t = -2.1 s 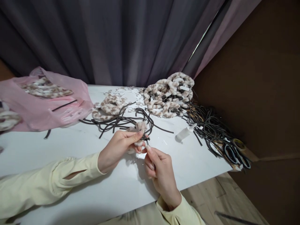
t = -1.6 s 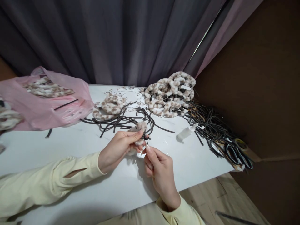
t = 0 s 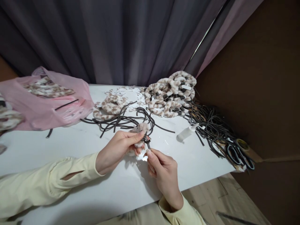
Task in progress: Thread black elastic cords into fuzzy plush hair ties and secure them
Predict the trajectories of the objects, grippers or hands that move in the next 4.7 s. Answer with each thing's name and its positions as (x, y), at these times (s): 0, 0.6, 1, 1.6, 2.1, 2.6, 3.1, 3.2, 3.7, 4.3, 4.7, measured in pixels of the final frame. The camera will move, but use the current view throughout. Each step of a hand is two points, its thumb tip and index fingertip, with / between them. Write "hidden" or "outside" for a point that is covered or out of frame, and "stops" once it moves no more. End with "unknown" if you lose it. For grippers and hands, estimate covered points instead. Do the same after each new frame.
right hand: (148, 151)/(148, 165) (147, 152)/(144, 161) (147, 150)/(145, 161) (149, 151)/(149, 166) (148, 151)/(145, 159) (147, 150)/(149, 159) (148, 149)/(148, 159) (148, 149)/(149, 158) (144, 154)/(147, 154) (146, 154)/(144, 157) (147, 153)/(145, 160)

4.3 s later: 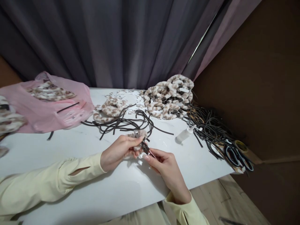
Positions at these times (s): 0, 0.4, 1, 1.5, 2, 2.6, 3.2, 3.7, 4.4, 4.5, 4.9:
pink thread snips: (150, 152) (149, 152) (162, 144) (163, 141) stops
small translucent glue bottle: (184, 135) (184, 135) (184, 135) (184, 135) (184, 135) (184, 135) (177, 152) (167, 155) stops
left hand: (146, 137)/(144, 149) (147, 137)/(145, 150) (146, 139)/(143, 149) (146, 142)/(145, 152) (146, 143)/(142, 155) (146, 141)/(144, 151) stops
right hand: (145, 155)/(143, 159) (146, 154)/(144, 162) (162, 146)/(162, 144) (145, 152)/(140, 151) (149, 152)/(142, 152) (185, 138)/(191, 134) (174, 154)/(173, 148) (163, 156)/(164, 152) stops

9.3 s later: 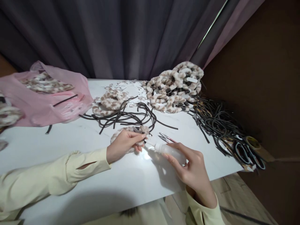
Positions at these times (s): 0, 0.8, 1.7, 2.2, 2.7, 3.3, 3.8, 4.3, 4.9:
pink thread snips: (168, 139) (168, 139) (168, 139) (168, 139) (168, 139) (168, 139) (168, 139) (166, 135) (155, 152)
small translucent glue bottle: (171, 154) (170, 153) (171, 153) (216, 134) (194, 132) (196, 126) (191, 119) stops
right hand: (165, 153)/(166, 149) (165, 152)/(166, 148) (165, 151)/(165, 148) (209, 138)/(205, 128) (186, 136)/(187, 131) (186, 130)/(188, 125) (190, 126)/(193, 122) (172, 139)/(170, 142) (152, 154)/(155, 158)

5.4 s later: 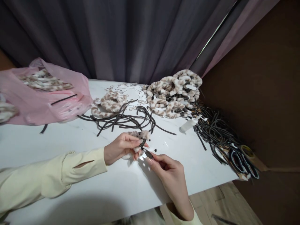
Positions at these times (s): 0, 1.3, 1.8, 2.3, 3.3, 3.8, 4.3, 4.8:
pink thread snips: (151, 157) (152, 156) (153, 155) (153, 154) (151, 151) (153, 151) (155, 152) (151, 152)
right hand: (149, 159)/(149, 162) (150, 159)/(151, 164) (153, 157)/(152, 166) (154, 157)/(151, 162) (150, 154)/(149, 160) (152, 154)/(151, 157) (153, 155)/(152, 156) (151, 154)/(150, 157)

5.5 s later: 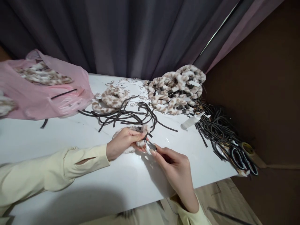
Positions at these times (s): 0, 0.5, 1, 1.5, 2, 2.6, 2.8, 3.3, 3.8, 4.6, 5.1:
left hand: (150, 133)/(148, 144) (150, 133)/(149, 143) (149, 133)/(150, 142) (148, 133)/(148, 142) (148, 133)/(149, 143) (148, 131)/(148, 141) (148, 132)/(148, 142) (148, 129)/(150, 139) (147, 128)/(147, 135) (147, 130)/(148, 138) (148, 131)/(147, 139)
right hand: (154, 151)/(152, 152) (152, 150)/(150, 152) (151, 149)/(148, 151) (155, 153)/(153, 155) (151, 148)/(150, 157) (155, 150)/(154, 155) (152, 148)/(151, 151) (153, 148)/(154, 157) (152, 146)/(150, 150) (152, 148)/(150, 154) (152, 149)/(150, 155)

